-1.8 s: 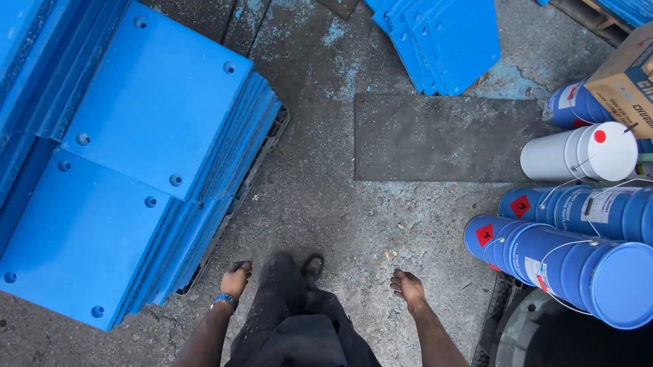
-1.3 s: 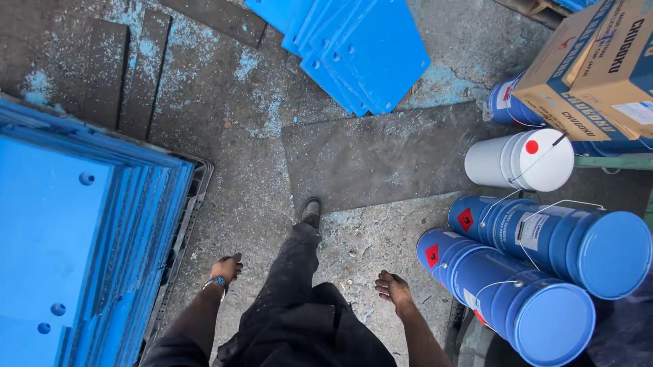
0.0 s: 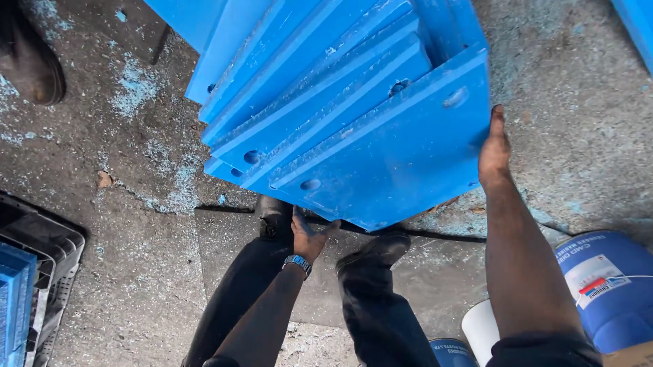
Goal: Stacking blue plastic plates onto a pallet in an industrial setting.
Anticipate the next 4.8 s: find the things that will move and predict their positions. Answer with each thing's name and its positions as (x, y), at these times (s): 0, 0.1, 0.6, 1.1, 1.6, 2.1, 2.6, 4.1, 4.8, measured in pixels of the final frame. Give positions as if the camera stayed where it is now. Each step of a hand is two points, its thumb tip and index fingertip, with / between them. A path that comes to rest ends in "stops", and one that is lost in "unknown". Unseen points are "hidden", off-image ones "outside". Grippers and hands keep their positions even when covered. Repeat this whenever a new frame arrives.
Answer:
bunch of blue plastic plates: (393, 153) (396, 144) (366, 140) (359, 173) (357, 221) outside outside outside outside
left hand: (339, 217)/(296, 206) (351, 202)/(308, 191) (305, 182)/(295, 179) (255, 215)/(277, 201) (221, 254)/(258, 219) outside outside outside outside
right hand: (494, 104)/(486, 119) (491, 89)/(483, 113) (465, 75)/(459, 87) (364, 167)/(390, 125) (409, 235)/(452, 197) unknown

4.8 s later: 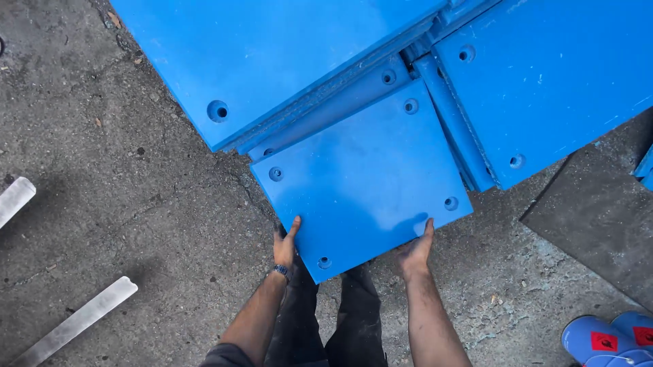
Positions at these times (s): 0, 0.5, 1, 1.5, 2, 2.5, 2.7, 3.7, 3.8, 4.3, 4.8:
bunch of blue plastic plates: (362, 181) (373, 162) (351, 147) stops
bunch of blue plastic plates: outside outside outside outside outside outside outside outside outside (622, 198) (639, 216)
left hand: (303, 211)/(281, 224) (304, 189)/(280, 201) (299, 264)/(294, 274) (552, 272)/(531, 267) outside/(642, 226) outside outside outside outside outside outside
right hand: (436, 218)/(413, 229) (436, 212)/(421, 218) (473, 339)/(461, 337) outside/(609, 361) outside outside outside outside outside outside outside

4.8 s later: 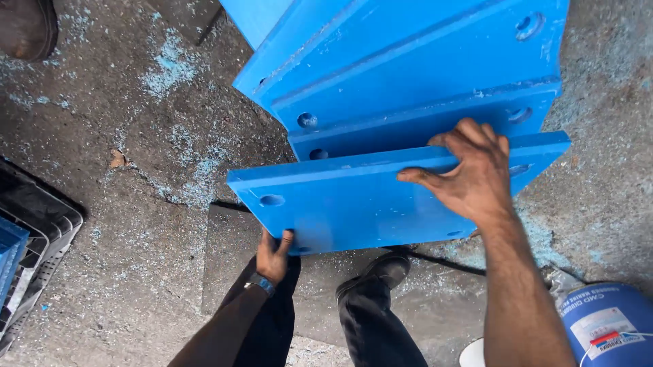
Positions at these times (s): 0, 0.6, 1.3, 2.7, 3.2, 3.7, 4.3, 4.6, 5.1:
bunch of blue plastic plates: (383, 199) (411, 197) (396, 158) outside outside outside outside outside outside
left hand: (291, 228)/(285, 223) (296, 201)/(302, 200) (266, 187)/(276, 173) outside outside outside outside outside outside
right hand: (399, 175)/(435, 147) (530, 171)/(535, 179) (550, 117)/(539, 119) unknown

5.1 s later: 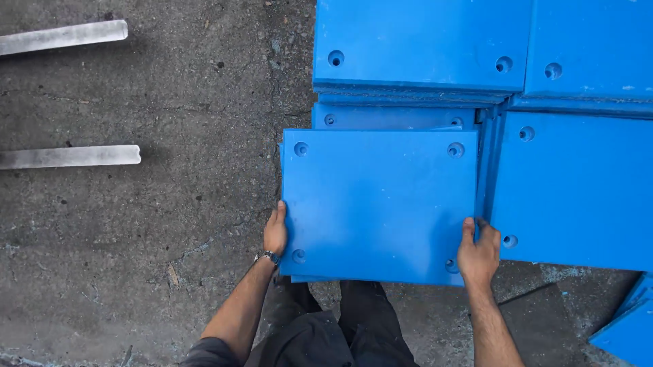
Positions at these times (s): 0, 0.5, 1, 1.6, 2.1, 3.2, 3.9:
bunch of blue plastic plates: (377, 206) (370, 185) (357, 176) (343, 103) stops
left hand: (278, 201)/(278, 208) (315, 158)/(294, 167) (305, 157)/(295, 152) (313, 239)/(301, 246) (510, 322)/(494, 310) outside (647, 341)/(622, 332)
right hand: (467, 221)/(471, 227) (402, 210)/(391, 230) (401, 227)/(392, 237) outside outside outside outside

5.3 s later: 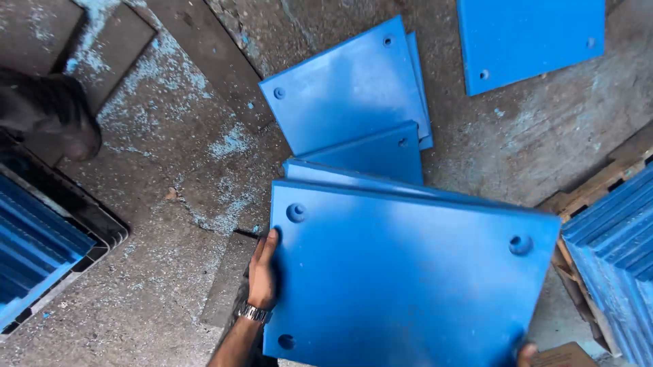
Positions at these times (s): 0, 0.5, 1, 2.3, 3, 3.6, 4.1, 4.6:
bunch of blue plastic plates: (403, 280) (200, 357) outside outside outside outside outside hidden
left hand: (273, 236)/(270, 232) outside outside outside outside outside outside outside

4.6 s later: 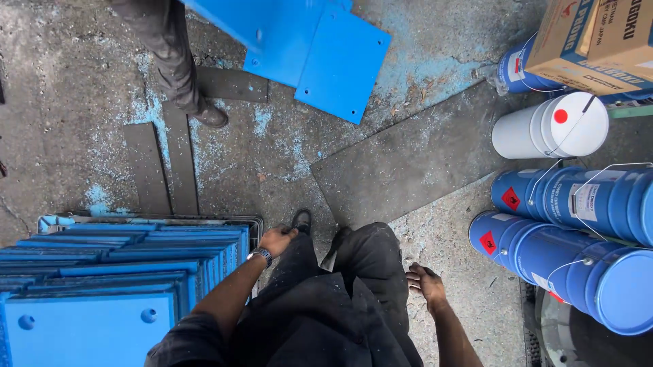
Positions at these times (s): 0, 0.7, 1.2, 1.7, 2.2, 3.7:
bunch of blue plastic plates: (344, 66) (344, 66) (344, 66) (382, 20) (363, 9) (339, 22)
left hand: (296, 228)/(288, 229) (381, 124)/(378, 133) (336, 89)/(324, 94) (335, 65)/(327, 75) (321, 45)/(310, 56) (312, 50)/(310, 60)
right hand: (417, 263)/(409, 265) (477, 144)/(471, 151) (404, 80)/(402, 95) (405, 45)/(407, 68) (388, 44)/(390, 53) (374, 39)/(375, 57)

